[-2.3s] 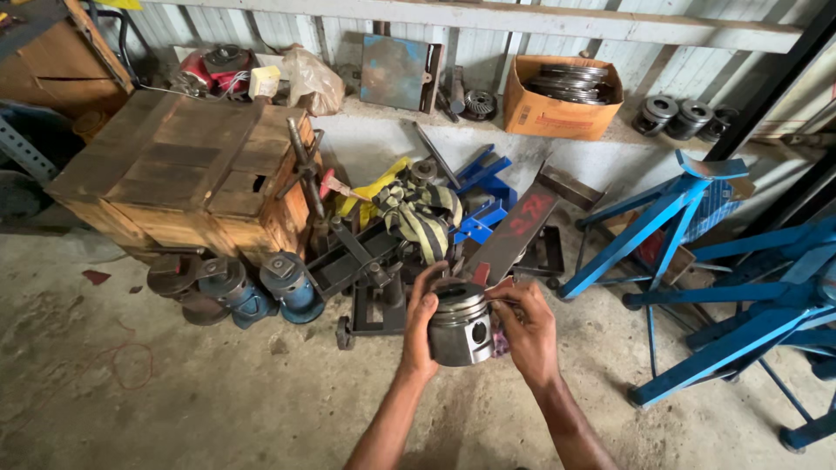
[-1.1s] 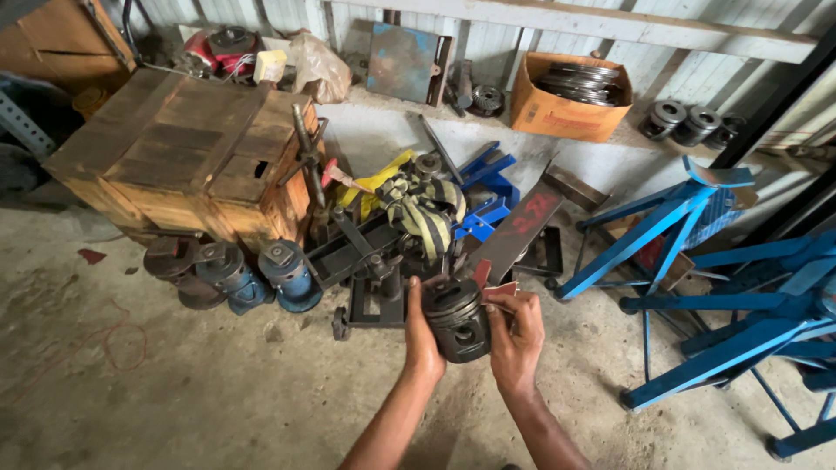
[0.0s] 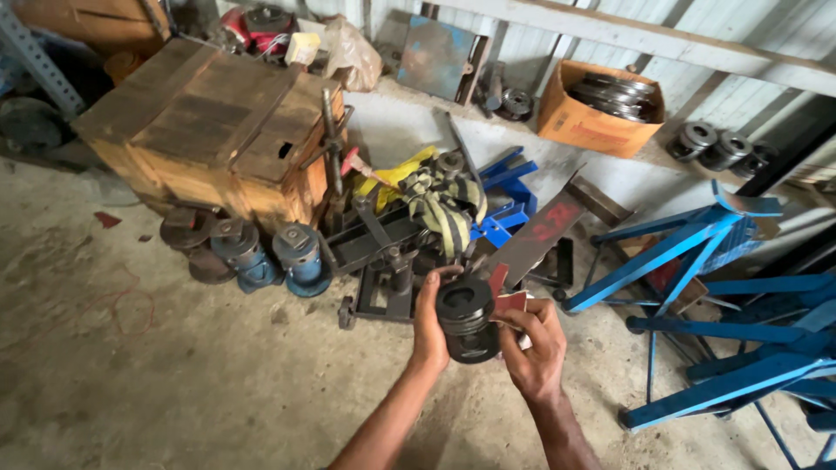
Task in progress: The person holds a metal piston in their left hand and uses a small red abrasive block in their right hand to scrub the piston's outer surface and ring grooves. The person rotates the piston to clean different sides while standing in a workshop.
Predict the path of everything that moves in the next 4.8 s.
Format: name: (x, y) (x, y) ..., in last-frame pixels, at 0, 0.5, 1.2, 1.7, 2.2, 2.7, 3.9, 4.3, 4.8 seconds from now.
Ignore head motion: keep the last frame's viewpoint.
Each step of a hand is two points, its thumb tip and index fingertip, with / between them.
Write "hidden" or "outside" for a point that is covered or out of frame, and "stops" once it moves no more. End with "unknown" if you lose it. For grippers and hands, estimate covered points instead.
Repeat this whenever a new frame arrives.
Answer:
dark metal piston: (468, 320) (472, 327) (473, 333) (473, 326) (486, 315) (482, 327) (468, 323) stops
small red abrasive piece: (509, 307) (518, 302) (524, 303) (518, 305) (467, 330) (521, 300) (498, 306) (517, 309) (505, 328)
left hand: (430, 275)/(456, 272) (433, 274)/(470, 272) (436, 271)/(475, 275) (436, 272)/(469, 279) (447, 274)/(473, 287) (448, 271)/(480, 286) (428, 269)/(465, 278) (435, 268)/(475, 280) (438, 269)/(476, 284)
right hand: (504, 323)/(502, 311) (514, 321)/(513, 308) (518, 318)/(516, 308) (512, 316)/(507, 313) (465, 356)/(458, 345) (530, 311)/(527, 302) (505, 324)/(499, 310) (529, 313)/(523, 301) (519, 335)/(502, 318)

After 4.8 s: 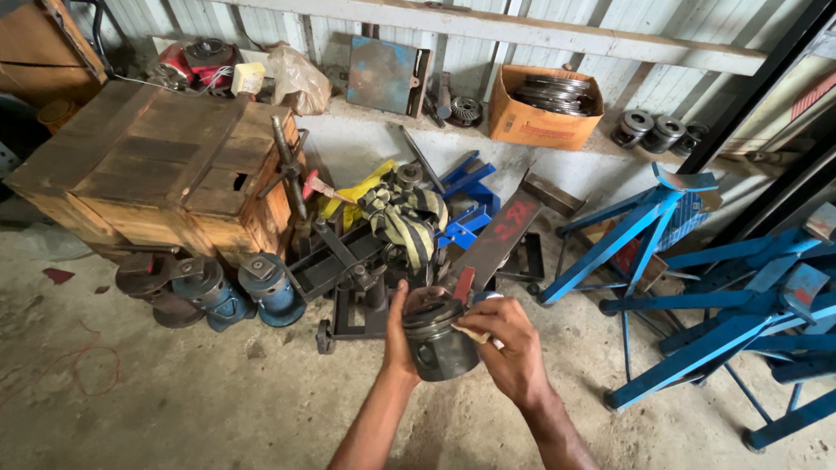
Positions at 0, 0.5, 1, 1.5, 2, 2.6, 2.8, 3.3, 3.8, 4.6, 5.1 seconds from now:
dark metal piston: (439, 337) (445, 340) (450, 338) (449, 334) (452, 334) (455, 331) (453, 332) (460, 334) (462, 337) (459, 337) (450, 336)
small red abrasive piece: (468, 332) (481, 323) (478, 320) (480, 311) (478, 317) (485, 318) (470, 320) (494, 310) (496, 311) (478, 321) (490, 315)
left hand: (398, 283)/(438, 292) (405, 283)/(436, 293) (418, 286)/(444, 292) (430, 292)/(439, 291) (439, 295)/(435, 283) (443, 299)/(433, 275) (446, 299)/(430, 275) (436, 302)/(433, 273) (434, 298)/(443, 282) (437, 293)/(443, 279) (409, 288)/(440, 273)
right hand: (482, 337)/(464, 322) (481, 326)/(474, 314) (478, 322)/(473, 307) (482, 317)/(479, 305) (483, 316)/(478, 307) (493, 317)/(485, 308) (494, 331)/(476, 319) (491, 313)/(492, 304) (497, 314)/(495, 301) (493, 329)/(480, 315) (487, 315)/(487, 308)

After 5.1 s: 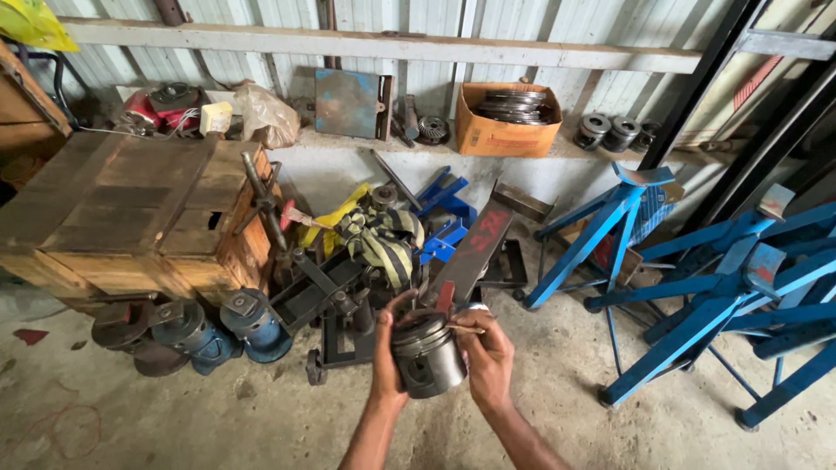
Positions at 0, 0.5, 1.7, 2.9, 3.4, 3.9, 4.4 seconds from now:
small red abrasive piece: (465, 329) (451, 333) (451, 343) (461, 326) (446, 335) stops
left hand: (382, 311)/(412, 293) (381, 312)/(411, 317) (376, 312)/(406, 306) (370, 314)/(400, 310) (377, 307)/(412, 310) (375, 306)/(415, 304) (380, 313)/(421, 315)
right hand: (462, 330)/(462, 322) (453, 334)/(451, 325) (450, 340)/(447, 333) (457, 329)/(454, 322) (450, 338)/(444, 329) stops

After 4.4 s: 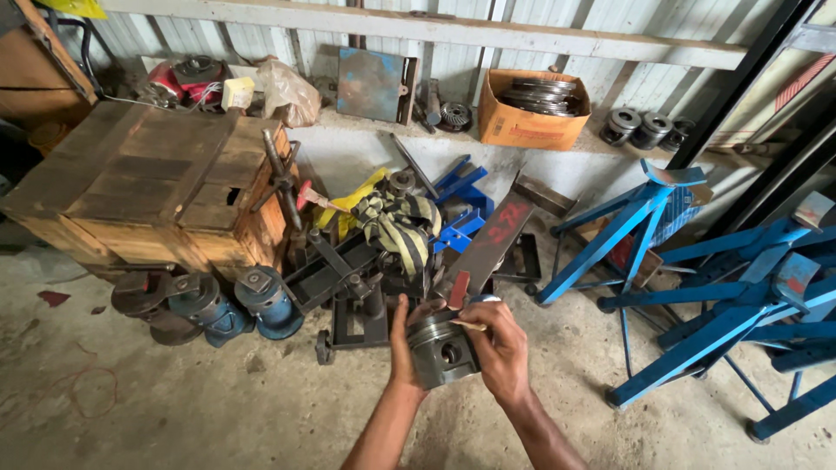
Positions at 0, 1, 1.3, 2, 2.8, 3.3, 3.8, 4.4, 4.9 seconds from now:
dark metal piston: (443, 347) (436, 344) (431, 340) (467, 346) (499, 341) (467, 319) (464, 338) (469, 328) (454, 311)
small red abrasive piece: (469, 325) (497, 303) (499, 302) (496, 311) (527, 311) (508, 302) (494, 307) (508, 300) (505, 304)
left hand: (399, 298)/(439, 304) (397, 307)/(438, 309) (393, 305)/(430, 306) (412, 311)/(430, 295) (473, 330)/(451, 292) (431, 308)/(448, 294) (453, 317)/(458, 304) (446, 317)/(443, 301) (444, 311)/(419, 278)
right hand: (473, 328)/(468, 318) (499, 302)/(500, 299) (504, 301)/(499, 296) (502, 311)/(489, 307) (532, 311)/(524, 312) (523, 302)/(517, 290) (490, 314)/(485, 299) (502, 309)/(499, 297) (508, 304)/(498, 295)

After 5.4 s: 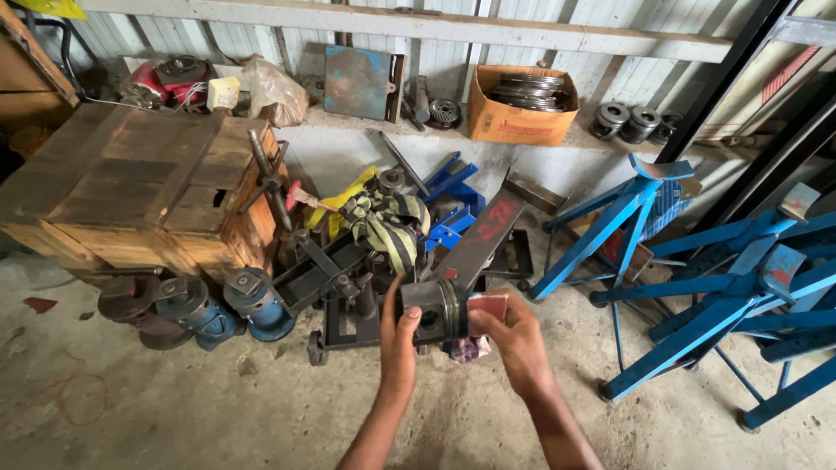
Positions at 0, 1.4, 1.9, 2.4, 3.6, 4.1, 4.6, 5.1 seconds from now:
small red abrasive piece: (487, 312) (481, 315) (508, 304) (482, 312) (487, 313) (489, 316) (492, 310) (496, 309)
left hand: (416, 308)/(400, 276) (416, 304)/(411, 283) (426, 313)/(412, 278) (421, 313)/(400, 278) (425, 306)/(414, 285) (432, 314)/(410, 283) (441, 322)/(416, 283) (448, 330)/(420, 283)
right hand: (477, 315)/(475, 309) (468, 315)/(469, 307) (505, 294)/(497, 291) (473, 307)/(473, 307) (474, 311)/(478, 310) (476, 310)/(481, 312) (478, 305)/(480, 307) (482, 302)/(482, 305)

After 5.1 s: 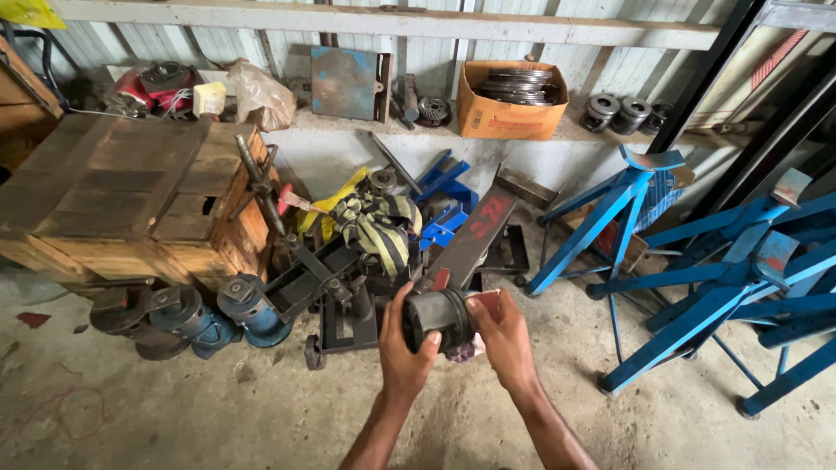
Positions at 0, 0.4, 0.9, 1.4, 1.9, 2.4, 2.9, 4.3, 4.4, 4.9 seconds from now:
left hand: (438, 330)/(408, 284) (432, 325)/(402, 284) (430, 324)/(404, 286) (423, 311)/(406, 286) (434, 323)/(406, 286) (427, 318)/(402, 290) (420, 316)/(404, 290) (415, 313)/(400, 295) (416, 314)/(397, 294) (431, 324)/(406, 297)
right hand: (472, 300)/(472, 304) (468, 302)/(469, 303) (472, 303)/(474, 305) (470, 302)/(472, 304) (473, 300)/(475, 302) (466, 303)/(470, 306) (464, 306)/(467, 308) (463, 315)/(469, 314) (461, 311)/(467, 313) (468, 305)/(469, 307)

